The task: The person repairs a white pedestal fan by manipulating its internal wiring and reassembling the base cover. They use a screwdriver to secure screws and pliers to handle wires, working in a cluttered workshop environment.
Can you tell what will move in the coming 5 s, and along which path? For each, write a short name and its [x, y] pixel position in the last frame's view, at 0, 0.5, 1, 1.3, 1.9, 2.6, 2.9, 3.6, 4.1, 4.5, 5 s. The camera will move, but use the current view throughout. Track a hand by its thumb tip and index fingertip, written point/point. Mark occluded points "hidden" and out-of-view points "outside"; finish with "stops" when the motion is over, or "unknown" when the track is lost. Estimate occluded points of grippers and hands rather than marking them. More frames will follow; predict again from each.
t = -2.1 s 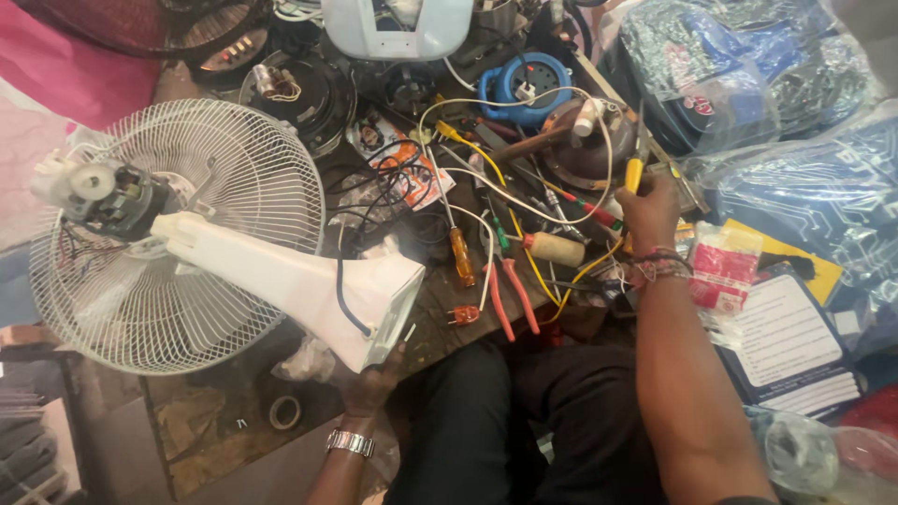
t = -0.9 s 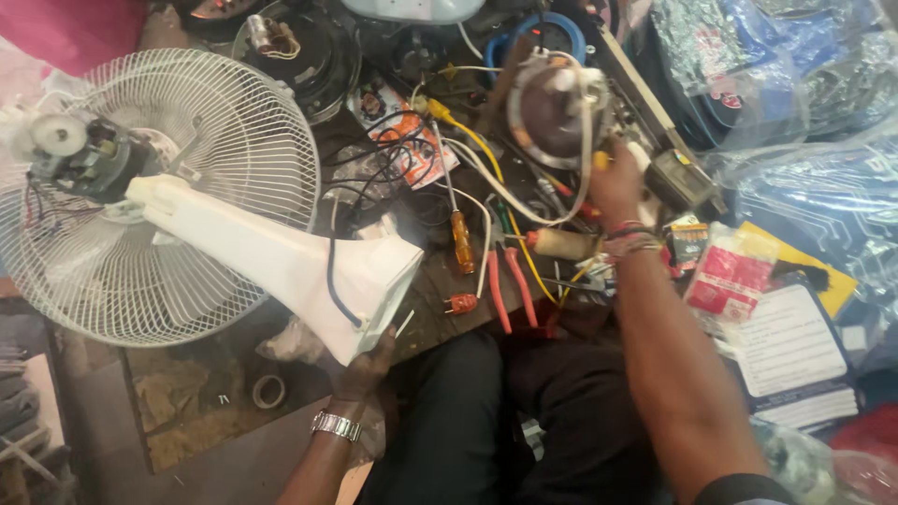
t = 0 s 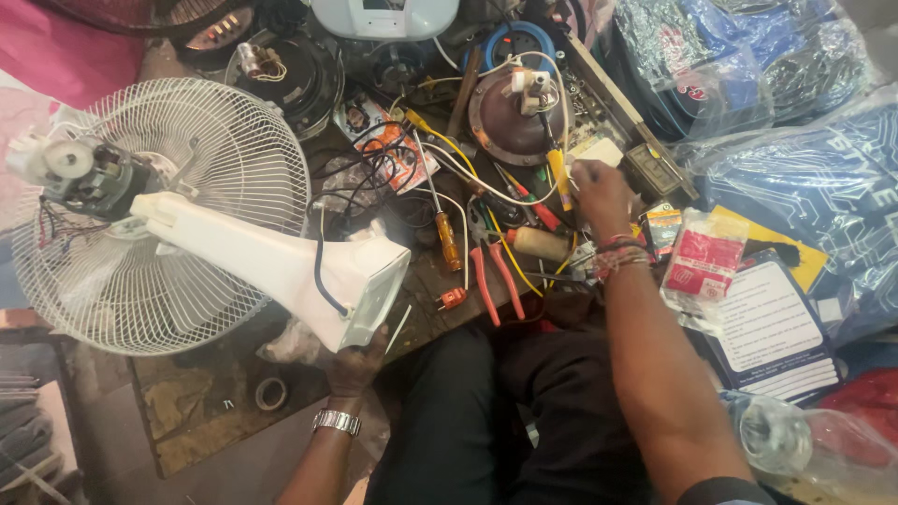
white pedestal fan: [198, 237] [197, 244] hidden hidden hidden hidden hidden hidden [189, 253] stops
right hand: [578, 170]/[582, 169] [592, 107]/[585, 109] [597, 105]/[588, 104] [590, 104]/[586, 107] [591, 108]/[587, 105] [584, 107]/[587, 102] [596, 108]/[593, 103] [592, 76]/[598, 72] [481, 317]/[479, 305] [430, 387]/[446, 380] [431, 283]/[438, 257]

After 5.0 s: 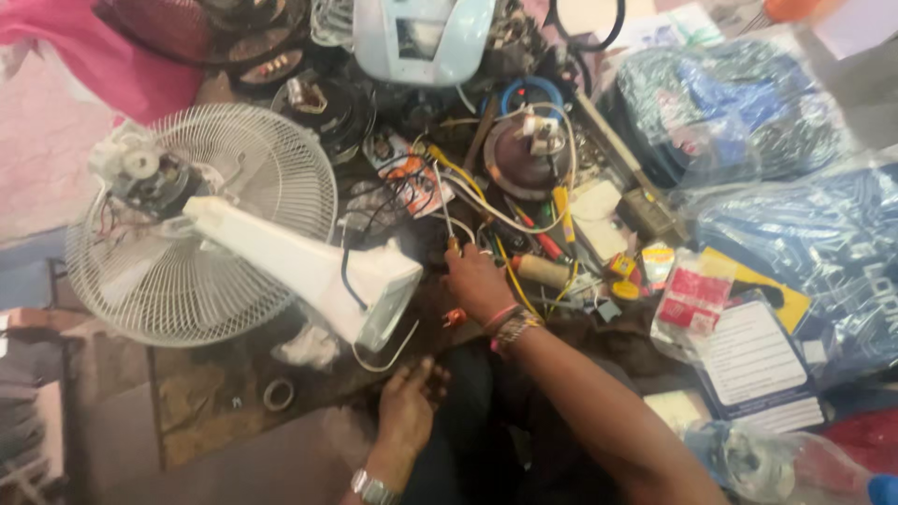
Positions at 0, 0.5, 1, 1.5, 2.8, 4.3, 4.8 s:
amber-handled screwdriver: [449, 231] [460, 243] [541, 383] [520, 370] [489, 346] [492, 341] [490, 328]
small screw: [438, 358] [439, 343] [439, 325] [416, 319] [392, 290] [391, 285] hidden
left hand: [427, 363]/[431, 360] [437, 352]/[445, 347] [426, 333]/[442, 322] [405, 321]/[414, 311] [388, 302]/[400, 289] [420, 303]/[423, 300] [401, 313]/[364, 268]
right hand: [446, 282]/[455, 259] [461, 266]/[473, 244] [575, 440]/[580, 401] [552, 427]/[553, 388] [520, 404]/[520, 370] [525, 402]/[538, 363] [520, 383]/[536, 345]

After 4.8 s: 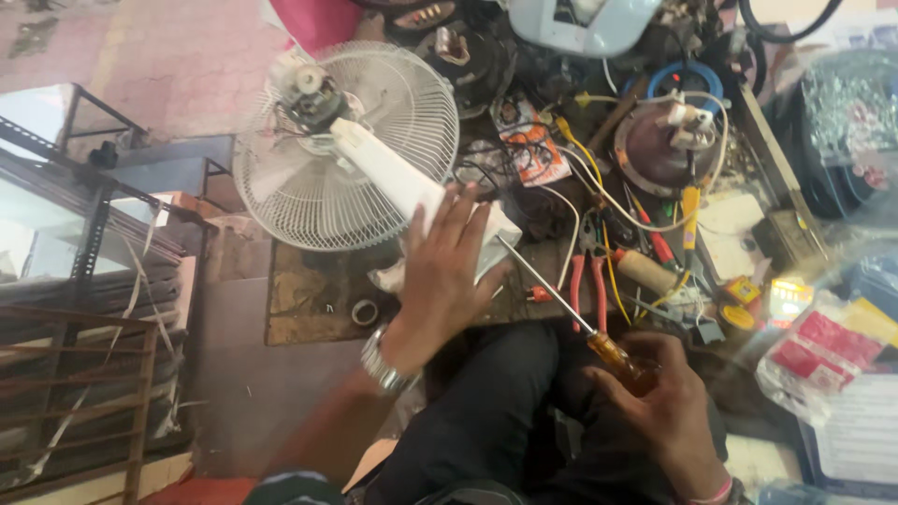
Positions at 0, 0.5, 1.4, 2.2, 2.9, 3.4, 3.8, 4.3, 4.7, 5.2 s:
left hand: [502, 264]/[481, 212] [489, 249]/[489, 219] [490, 253]/[494, 222] stops
right hand: [600, 368]/[626, 338] [611, 359]/[635, 342] [617, 367]/[630, 351] [612, 368]/[630, 350] [622, 364]/[612, 344] [604, 378]/[626, 349] [617, 367]/[610, 343] [618, 361]/[610, 342] [599, 360]/[605, 337] [612, 360]/[605, 341]

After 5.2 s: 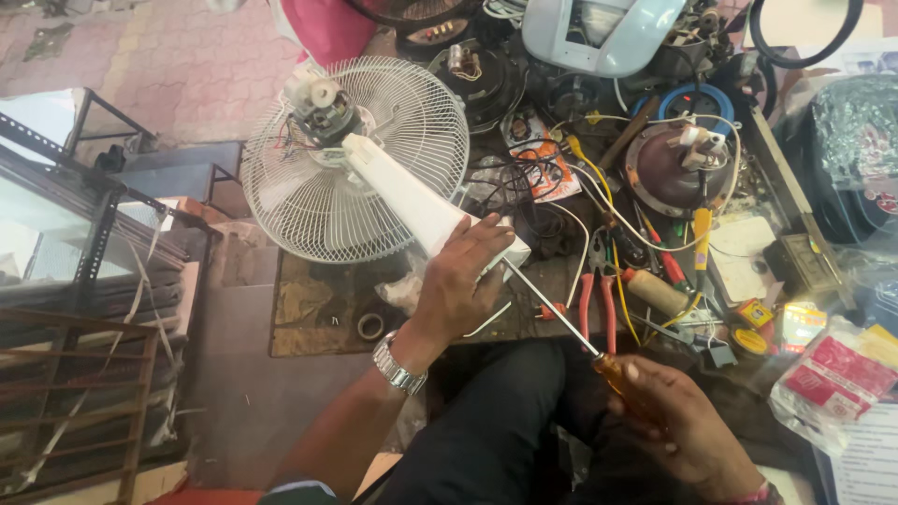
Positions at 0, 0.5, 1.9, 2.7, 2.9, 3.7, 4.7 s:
amber-handled screwdriver: [579, 337] [581, 335] [580, 330] [636, 226] [645, 236] [598, 232] [557, 216]
left hand: [499, 265]/[511, 236] [498, 265]/[509, 237] [498, 267]/[512, 236] [484, 295]/[414, 224] [479, 307]/[405, 245] [480, 295]/[412, 240] [485, 300]/[423, 243]
right hand: [624, 380]/[617, 359] [624, 379]/[618, 357] [607, 375]/[621, 344] [613, 280]/[622, 282] [618, 289]/[624, 275] [552, 288]/[570, 265] [529, 264]/[546, 250]

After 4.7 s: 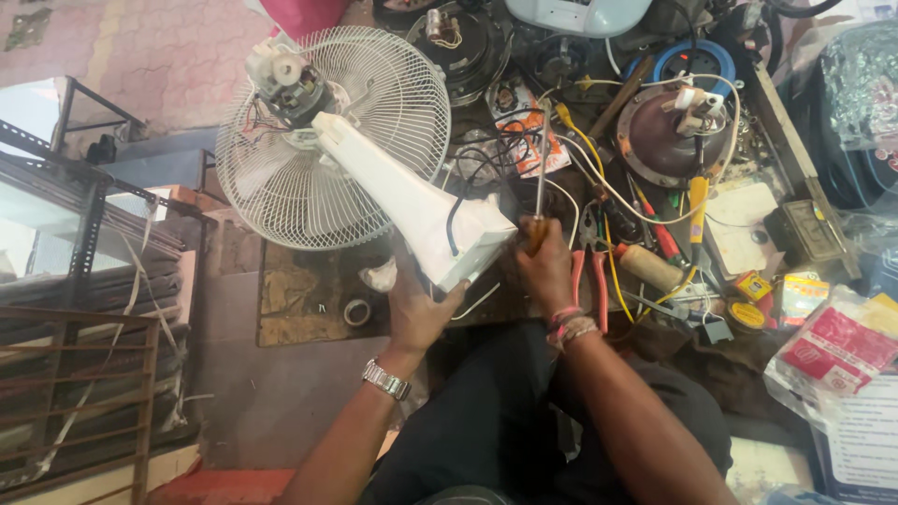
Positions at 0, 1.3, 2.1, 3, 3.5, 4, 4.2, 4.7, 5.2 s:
white pedestal fan: [356, 157] [353, 158] [350, 156] [354, 155] [353, 158] [345, 164] [342, 169] [340, 166] [357, 157]
brown metal dome with white socket: [675, 133] [675, 133] [675, 133] [675, 131] [627, 128] stops
left hand: [464, 284]/[393, 227] [466, 285]/[437, 260] [466, 290]/[455, 286] [468, 291]/[459, 284] [472, 285]/[461, 275] [460, 302]/[469, 285] [460, 309]/[462, 289] [450, 309]/[460, 288] [458, 320]/[428, 311]
right hand: [513, 242]/[530, 226] [528, 230]/[556, 223] [569, 228]/[575, 211] [780, 134]/[726, 149] [730, 150]/[726, 143] [735, 141]/[740, 129] [726, 132]/[721, 125] [732, 106]/[741, 101] [588, 236]/[591, 225]

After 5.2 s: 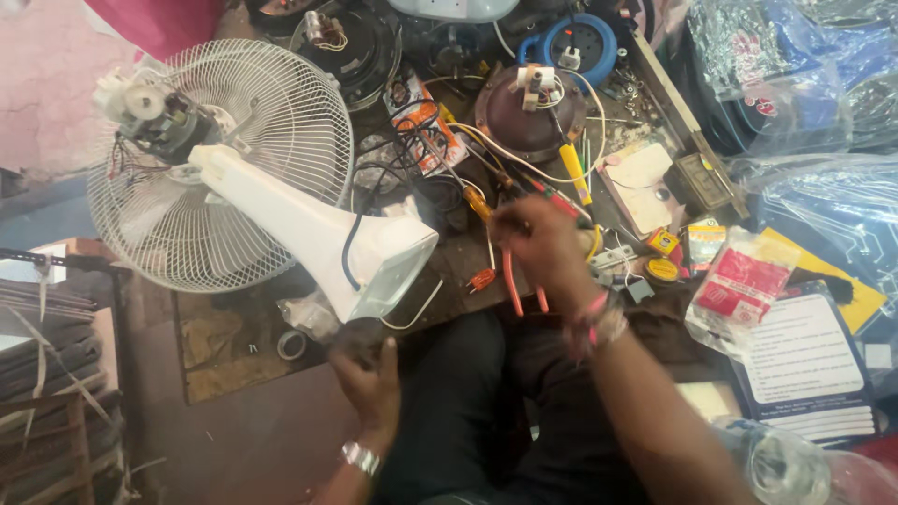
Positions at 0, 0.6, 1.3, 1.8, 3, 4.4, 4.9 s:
amber-handled screwdriver: [467, 188] [467, 188] [459, 186] [504, 314] [489, 303] stops
small screw: hidden hidden [436, 283] [433, 268] [436, 253] stops
left hand: [388, 342]/[358, 338] [435, 300]/[449, 294] [428, 281]/[434, 278] [425, 275]/[433, 271] [433, 253]/[440, 249] stops
right hand: [498, 234]/[498, 222] [454, 308]/[456, 294] [475, 221]/[474, 190] [520, 355]/[529, 331] [518, 337]/[527, 335] [511, 327]/[520, 323] [513, 325]/[518, 322]

